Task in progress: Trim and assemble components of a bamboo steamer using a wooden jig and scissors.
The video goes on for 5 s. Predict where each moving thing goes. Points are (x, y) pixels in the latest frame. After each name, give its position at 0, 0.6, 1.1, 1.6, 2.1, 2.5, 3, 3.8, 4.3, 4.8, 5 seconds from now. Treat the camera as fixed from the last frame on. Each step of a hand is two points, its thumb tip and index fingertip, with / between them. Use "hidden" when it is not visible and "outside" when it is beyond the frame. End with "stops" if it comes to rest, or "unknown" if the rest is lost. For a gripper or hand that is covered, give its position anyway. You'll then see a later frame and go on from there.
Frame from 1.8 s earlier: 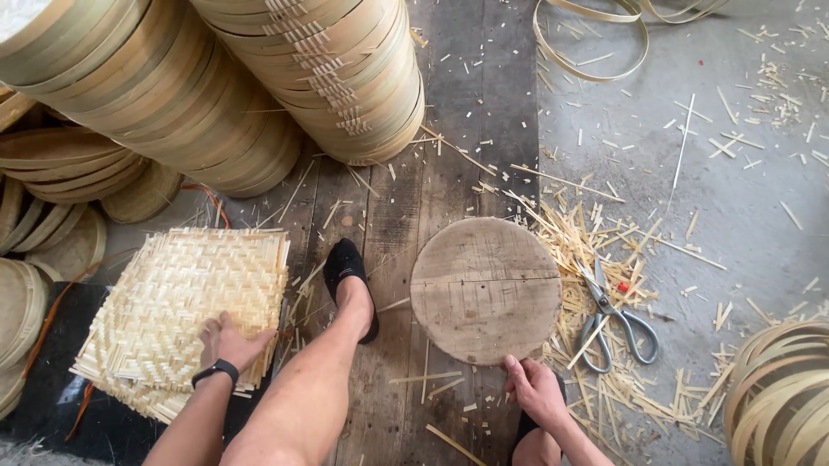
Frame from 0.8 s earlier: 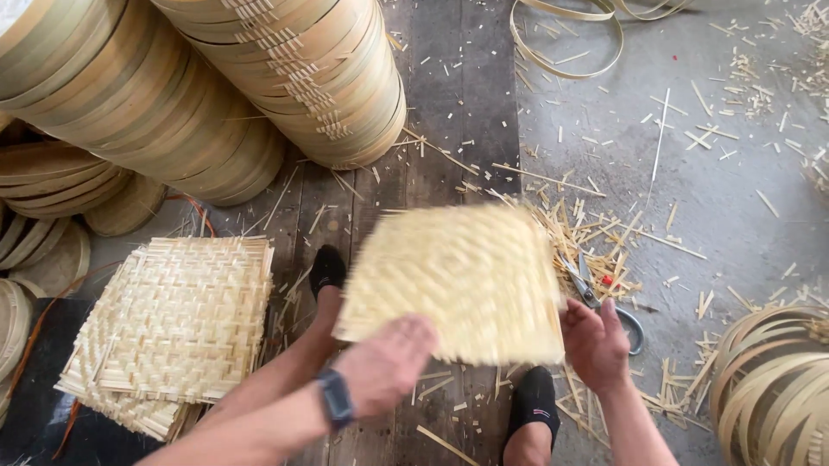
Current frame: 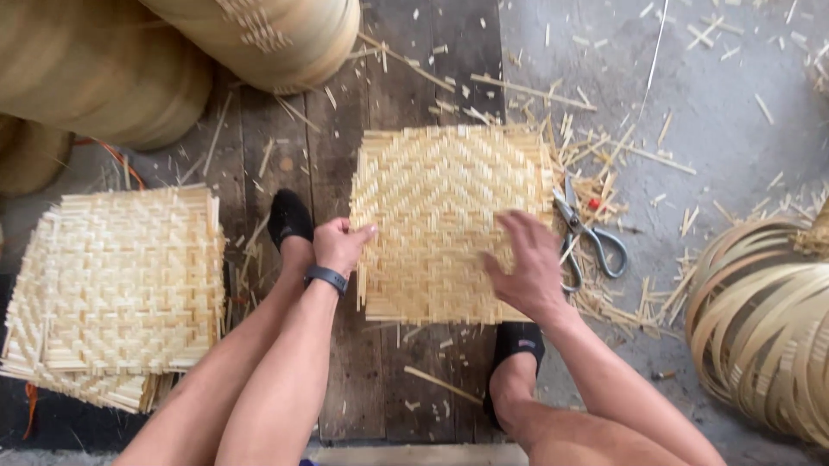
woven bamboo mat: (453, 223) (512, 229) (454, 217) (433, 214) (450, 214) stops
bamboo hoop: hidden hidden hidden outside outside (571, 193) (545, 319) (491, 246) (487, 222) (473, 159) (477, 161)
left hand: (373, 227)/(365, 228) (478, 298)/(476, 290) (378, 230)/(369, 218) (375, 226)/(349, 207) (428, 183)/(398, 157) (518, 185)/(559, 170) (424, 174)/(438, 253) (370, 164)/(364, 200) (339, 154)/(352, 189) (311, 152)/(326, 200) (313, 150)/(320, 203)
right hand: (486, 258)/(502, 216) (467, 278)/(456, 250) (454, 270)/(454, 224) outside outside (559, 269)/(581, 247) (462, 243)/(515, 221) (582, 124)/(623, 162) (624, 108)/(637, 156) (656, 101)/(652, 162) (665, 100)/(658, 160)

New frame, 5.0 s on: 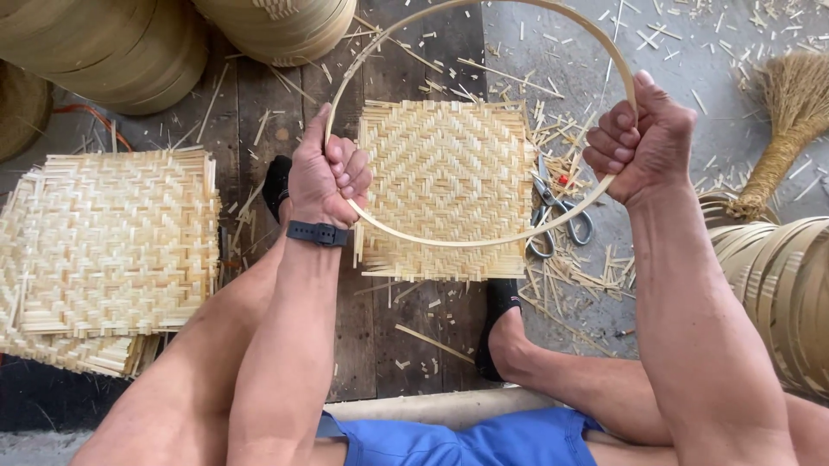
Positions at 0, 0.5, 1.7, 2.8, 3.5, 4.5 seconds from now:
woven bamboo mat: (444, 190) (444, 190) (444, 190) (444, 190) (430, 180) (438, 186)
bamboo hoop: (481, 122) (480, 131) (431, 170) (434, 183) (428, 188) (437, 193)
left hand: (320, 107)/(327, 159) (334, 86)/(363, 115) (342, 174)/(335, 163) (359, 189)/(351, 185) (351, 191)/(344, 191) (437, 92)/(414, 123)
right hand: (645, 69)/(638, 122) (621, 88)/(582, 104) (512, 175)/(517, 139) (509, 182)/(518, 177) (503, 185)/(509, 182) (452, 103)/(451, 108)

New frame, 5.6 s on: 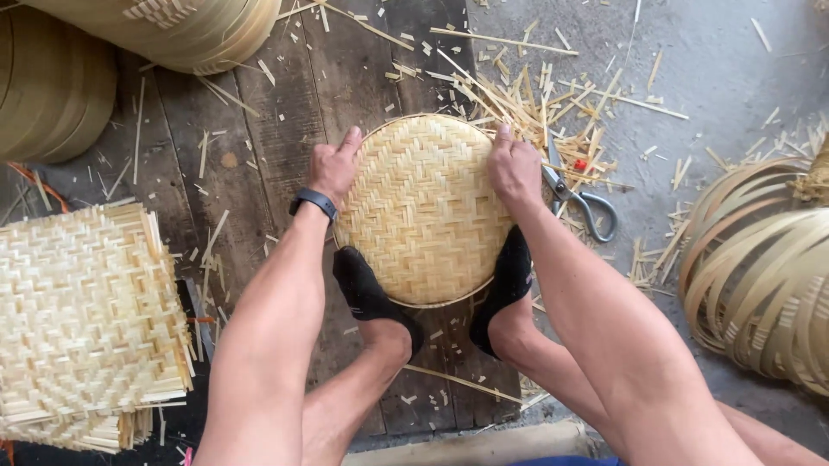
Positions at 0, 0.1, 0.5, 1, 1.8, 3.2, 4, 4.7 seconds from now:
woven bamboo mat: (425, 210) (422, 205) (416, 160) (414, 230) (443, 224) (428, 223) (427, 232) (425, 229)
bamboo hoop: (425, 211) (422, 206) (416, 162) (414, 231) (440, 227) (425, 225) stops
metal scissors: (567, 192) (567, 192) (567, 192) (567, 192) (553, 198) (528, 205) (528, 196) (524, 202)
left hand: (354, 128)/(349, 172) (350, 127)/(347, 169) (295, 163)/(310, 182) (313, 212)/(329, 217) (362, 184)/(337, 185) (476, 220)/(448, 171) (471, 259)/(481, 201) (470, 256)/(478, 198)
right hand: (506, 124)/(498, 160) (521, 123)/(515, 150) (693, 70)/(686, 100) (508, 194)/(494, 200) (550, 215)/(565, 203) (541, 225)/(557, 211) (541, 215)/(558, 200) (542, 223)/(558, 219)

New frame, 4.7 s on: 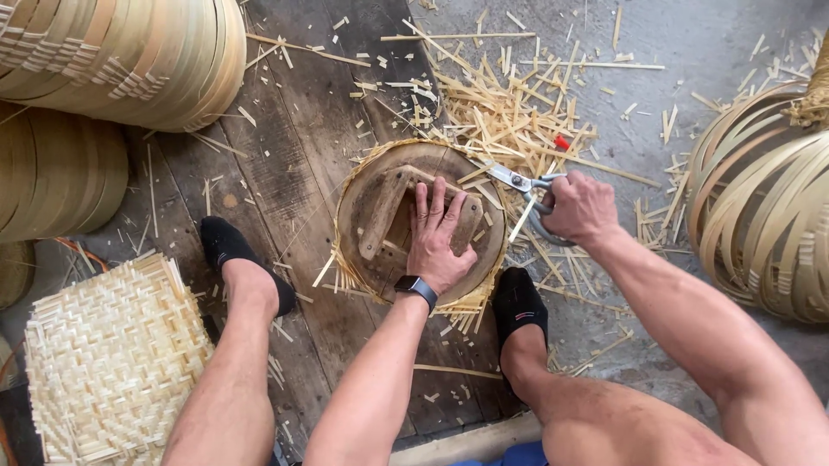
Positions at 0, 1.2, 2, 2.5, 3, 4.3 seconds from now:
woven bamboo mat: (420, 227) (414, 227) (416, 227) (407, 228) (403, 225) (411, 230)
metal scissors: (525, 184) (487, 154) (508, 157) (503, 159) (506, 163) (515, 182)
left hand: (468, 247)/(464, 189) (480, 235)/(428, 197) (449, 283)/(446, 224) (466, 228)/(404, 195) (459, 246)/(411, 188) (459, 268)/(430, 196)
right hand: (547, 202)/(565, 196) (514, 173)/(534, 151) (523, 176)/(544, 147) (523, 180)/(547, 157) (526, 175)/(545, 159) (531, 198)/(553, 188)

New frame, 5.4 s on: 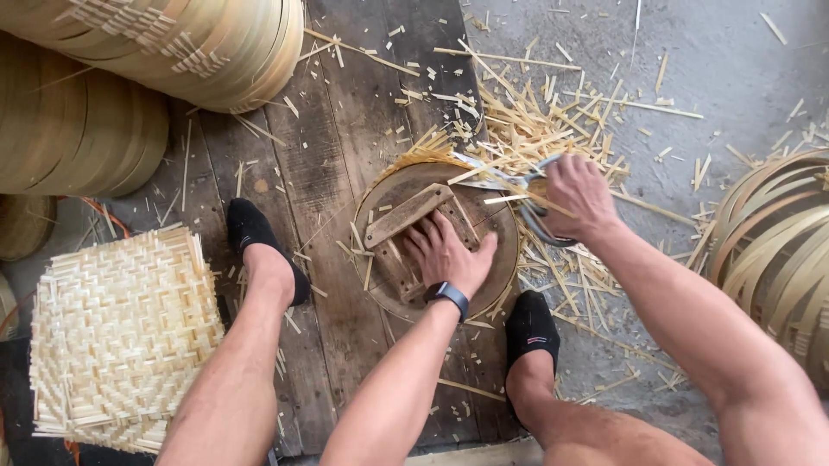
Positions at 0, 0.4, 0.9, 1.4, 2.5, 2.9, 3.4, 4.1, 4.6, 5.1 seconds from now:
round wooden jig: (437, 241) (439, 243) (437, 243) (438, 246) (445, 248) (441, 245) (451, 229) (465, 224) (625, 228) (699, 229)
woven bamboo mat: (437, 238) (440, 242) (439, 243) (440, 246) hidden hidden hidden (418, 206) (459, 254) outside
bamboo hoop: (437, 241) (440, 243) (439, 243) (440, 246) (450, 242) (444, 243) (449, 235) (447, 236) (461, 253) outside
metal scissors: (523, 189) (539, 194) (525, 187) (504, 180) (612, 193) stops
left hand: (493, 239)/(429, 210) (490, 263)/(446, 212) (474, 285)/(458, 221) (459, 302)/(466, 237) (465, 162)/(453, 163) (377, 205)/(372, 207) (400, 290)/(387, 283) (411, 283)/(388, 264) (410, 296)/(413, 299) (445, 157)/(451, 143)
right hand: (538, 200)/(559, 174) (557, 206)/(571, 189) (541, 207)/(562, 174) (537, 211)/(556, 176) (517, 228)/(519, 231) (519, 258)/(525, 253) (525, 266)/(531, 260) (445, 273)/(461, 228) (670, 263)/(643, 226) (730, 289)/(713, 261)

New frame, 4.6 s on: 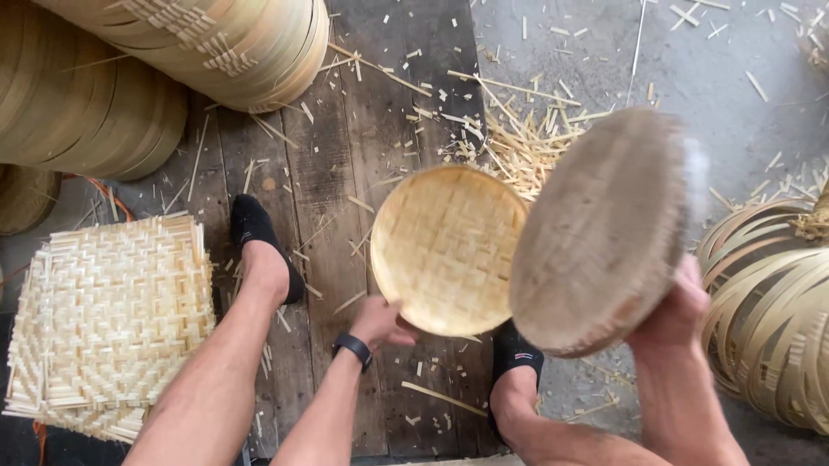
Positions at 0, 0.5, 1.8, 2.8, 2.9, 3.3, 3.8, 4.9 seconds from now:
round wooden jig: (605, 233) (668, 237) (418, 219) (418, 219) (418, 219) (418, 219) (418, 219) hidden
woven bamboo mat: (451, 251) outside hidden hidden hidden hidden hidden hidden
bamboo hoop: (453, 251) outside hidden hidden hidden hidden hidden hidden
woven bamboo mat: (126, 311) (126, 311) (69, 296) (426, 223) (423, 220) (407, 222) (428, 206) (399, 212)
left hand: (398, 292)/(401, 297) (446, 159)/(452, 148) (138, 262)/(142, 262) (421, 325)/(431, 297) (430, 318)/(431, 287) (346, 239)/(333, 240) (402, 286)/(397, 282) (338, 235)/(322, 222)
right hand: (643, 261)/(621, 228) (692, 288)/(678, 262) (501, 275)/(491, 279) (504, 230)/(503, 223) (493, 233)/(501, 223) (480, 236)/(515, 213) (417, 271)/(410, 232) outside

